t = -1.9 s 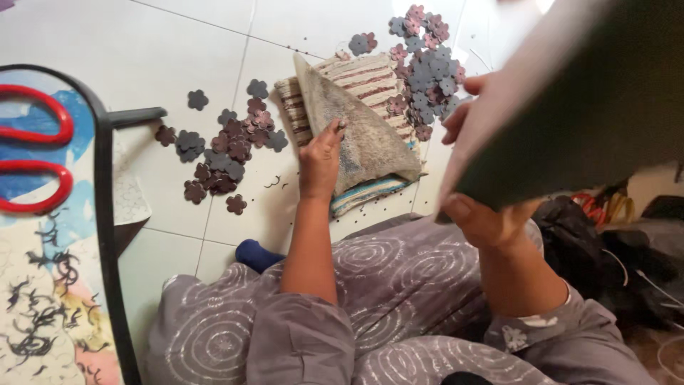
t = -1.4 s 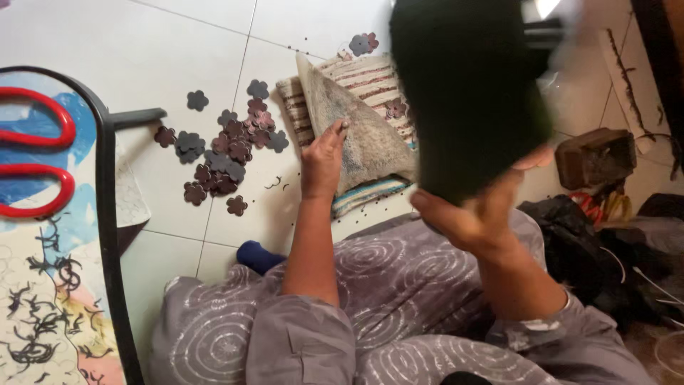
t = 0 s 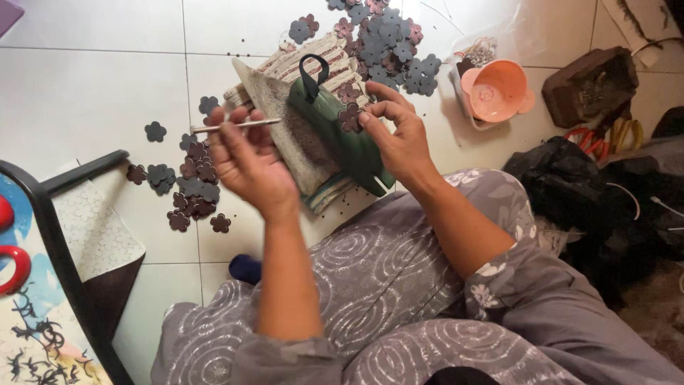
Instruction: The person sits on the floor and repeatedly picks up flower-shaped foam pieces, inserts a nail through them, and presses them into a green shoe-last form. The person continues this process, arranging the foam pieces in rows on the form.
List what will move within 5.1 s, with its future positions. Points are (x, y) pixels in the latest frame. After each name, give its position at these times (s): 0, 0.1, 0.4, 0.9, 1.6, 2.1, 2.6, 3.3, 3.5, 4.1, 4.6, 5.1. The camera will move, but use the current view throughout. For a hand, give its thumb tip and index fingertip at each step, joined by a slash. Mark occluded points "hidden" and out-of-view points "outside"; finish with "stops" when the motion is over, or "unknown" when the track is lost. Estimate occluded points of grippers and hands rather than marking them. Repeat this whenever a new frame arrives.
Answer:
green shoe last: (340, 134) (340, 134) (340, 134) (340, 134) (340, 134) (340, 134) (340, 134) (340, 134) (340, 134) (340, 134) (336, 110) (362, 125)
long metal nail: (235, 125) (222, 135) (165, 205) (117, 194) (122, 190) (128, 191) (134, 190) (139, 188) (142, 189) (148, 189) (233, 158) (262, 159)
left hand: (228, 129)/(223, 111) (213, 138)/(209, 119) (171, 212)/(165, 193) (121, 193)/(116, 176) (119, 188)/(112, 171) (121, 187)/(118, 169) (130, 186)/(123, 168) (135, 184)/(131, 168) (137, 185)/(133, 168) (144, 187)/(139, 169) (227, 157)/(227, 141) (268, 154)/(259, 141)
right hand: (364, 122)/(364, 124) (370, 119)/(369, 120) (356, 107)/(367, 71) (221, 143)/(197, 131) (225, 162)/(204, 133) (230, 140)/(221, 130) (292, 137)/(286, 129) (301, 127)/(306, 127) (313, 154)/(315, 140) (277, 128)/(257, 102) (356, 170)/(370, 105) (388, 180)/(393, 116)

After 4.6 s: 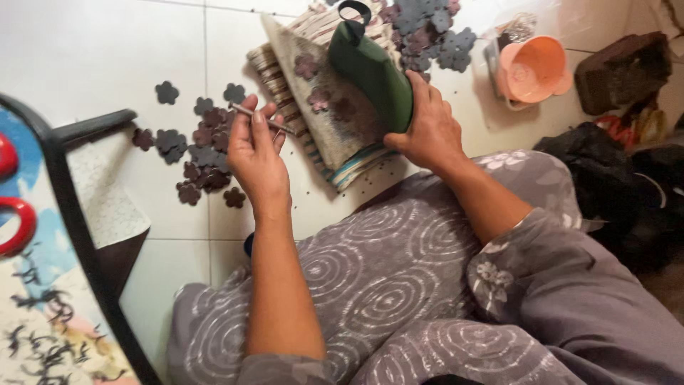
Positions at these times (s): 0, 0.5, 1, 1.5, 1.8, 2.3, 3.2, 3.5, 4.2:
green shoe last: (372, 77) (407, 92) (401, 67) (400, 66) (400, 64) (402, 65) (359, 76) (606, 46) (349, 84)
long metal nail: (263, 119) (291, 124) (296, 96) (301, 94) (315, 86) (319, 88) (320, 90) (322, 87) hidden
left hand: (258, 117)/(257, 100) (299, 119)/(289, 104) (300, 96)/(296, 88) (306, 93)/(301, 85) (319, 90)/(319, 83) (322, 92)/(319, 82) (324, 96)/(316, 81) stops
right hand: (390, 143)/(413, 72) (427, 153)/(443, 82) (412, 133)/(428, 80) (411, 134)/(429, 80) (410, 132)/(428, 80) (412, 138)/(430, 73) (393, 165)/(405, 72) (418, 145)/(473, 46) (374, 161)/(390, 78)

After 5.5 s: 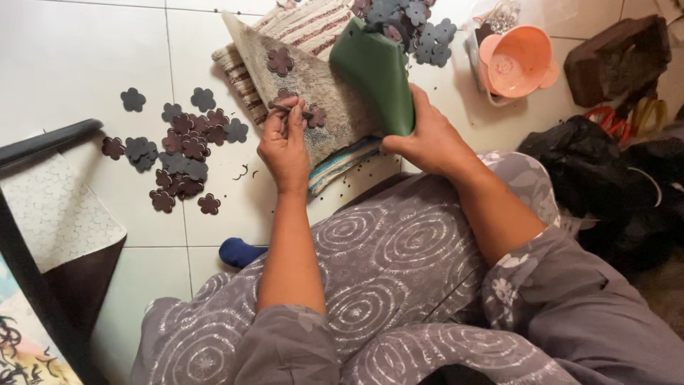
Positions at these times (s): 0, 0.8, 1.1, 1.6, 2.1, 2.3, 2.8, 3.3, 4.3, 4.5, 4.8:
green shoe last: (374, 73) (375, 70) (390, 54) (348, 114) (354, 96) (359, 100) (362, 102) (362, 130) (391, 75) stops
long metal nail: (291, 110) (316, 108) (320, 106) (319, 106) (318, 106) (318, 108) (306, 112) (267, 108) (250, 51) (254, 50) (257, 49)
left hand: (296, 109)/(296, 101) (319, 112)/(315, 95) (321, 111)/(317, 99) (314, 123)/(313, 103) (319, 117)/(314, 100) (318, 115)/(315, 101) (313, 111)/(310, 109) (270, 102)/(278, 96) (256, 52)/(256, 44) (259, 51)/(260, 44) (261, 48)/(261, 41)
right hand: (385, 147)/(408, 81) (387, 144)/(409, 79) (396, 154)/(429, 75) (375, 197)/(395, 117) (367, 183)/(387, 120) (381, 195)/(409, 111) (381, 185)/(402, 107) (391, 196)/(398, 117) (398, 140)/(399, 102) stops

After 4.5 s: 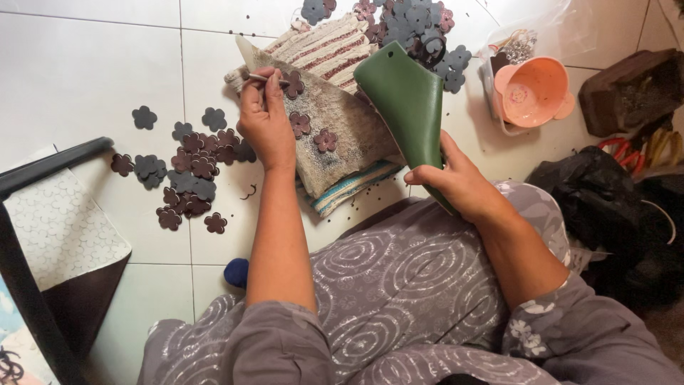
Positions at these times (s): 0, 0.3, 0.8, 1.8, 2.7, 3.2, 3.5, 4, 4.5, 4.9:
green shoe last: (406, 107) (404, 107) (401, 109) (380, 27) (315, 68) (340, 97) (340, 108) (418, 83) (410, 72) (407, 75)
long metal nail: (268, 78) (272, 78) (287, 74) (291, 69) (285, 70) (281, 70) (230, 88) (301, 132) (314, 139) (279, 143)
maroon flower piece: (325, 140) (325, 140) (325, 140) (325, 140) (325, 140) (325, 140) (325, 140) (325, 140) (325, 140) (307, 148)
left hand: (274, 79)/(274, 72) (275, 77)/(275, 70) (293, 77)/(290, 62) (295, 82)/(288, 70) (290, 79)/(284, 65) (284, 78)/(284, 70) (232, 82)/(242, 75) (308, 137)/(303, 136) (322, 142)/(314, 135) (299, 150)/(294, 149)
right hand: (412, 176)/(412, 133) (410, 177)/(412, 134) (409, 182)/(413, 133) (355, 176)/(391, 65) (348, 154)/(368, 63) (367, 175)/(383, 87) (362, 179)/(379, 98) (414, 156)/(422, 115) (411, 135)/(408, 109) (406, 131)/(402, 101)

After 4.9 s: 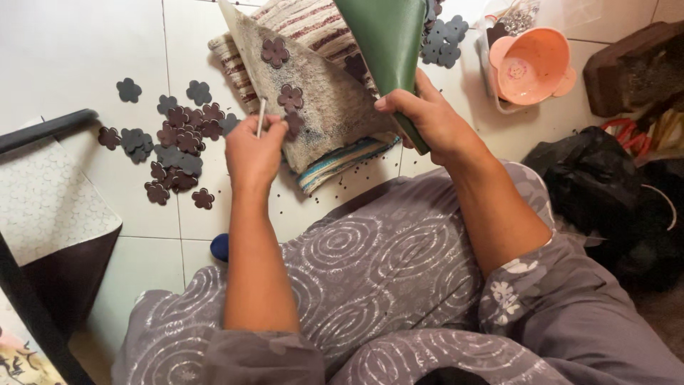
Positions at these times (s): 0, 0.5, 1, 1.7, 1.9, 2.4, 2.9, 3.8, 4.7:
green shoe last: (387, 43) (384, 48) (384, 55) (381, 60) (379, 62) (377, 62) (328, 118) (339, 97) (339, 133)
long metal nail: (261, 118) (235, 118) (259, 114) (270, 114) (276, 111) (288, 110) (270, 110) (237, 110) (290, 100)
maroon flower piece: (292, 124) (286, 126) (286, 126) (286, 126) (286, 126) (286, 126) (286, 126) (286, 126) (344, 115)
left hand: (281, 125)/(276, 124) (233, 110)/(242, 105) (271, 116)/(266, 106) (277, 115)/(275, 107) (284, 117)/(281, 107) (291, 121)/(285, 104) (286, 125)/(287, 114) (254, 115)/(254, 101) (308, 114)/(312, 109)
right hand: (384, 103)/(384, 73) (383, 104)/(384, 77) (380, 106)/(382, 79) (379, 109)/(380, 78) (380, 112)/(381, 79) (388, 153)/(401, 85) (348, 209)/(365, 129) (335, 170)/(373, 104) (356, 127)/(346, 131)

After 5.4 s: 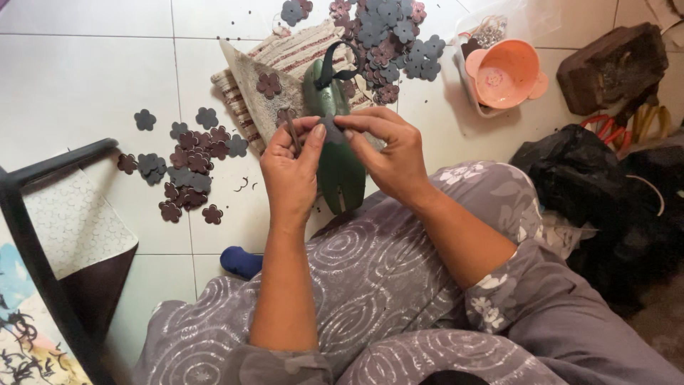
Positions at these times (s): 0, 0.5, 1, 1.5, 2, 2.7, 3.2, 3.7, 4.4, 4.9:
long metal nail: (293, 134) (304, 132) (298, 137) (207, 178) (184, 176) (153, 196) (179, 202) (233, 315) (203, 308) (149, 214)
maroon flower piece: (269, 84) (269, 84) (269, 84) (258, 74) hidden hidden hidden hidden hidden hidden
left hand: (319, 130)/(317, 121) (329, 132)/(327, 123) (319, 131)/(321, 128) (221, 176)/(225, 161) (196, 167)/(200, 152) (138, 188)/(154, 166) (167, 190)/(178, 172) (240, 319)/(253, 292) (205, 314)/(217, 284) (137, 203)/(138, 186)
right hand: (351, 134)/(342, 117) (351, 129)/(346, 126) (340, 142)/(332, 125) (259, 78)/(251, 73) (270, 92)/(267, 82) (288, 120)/(285, 104) (406, 182)/(420, 155) (374, 286)/(380, 248) (365, 297)/(397, 286) (244, 193)/(245, 188)

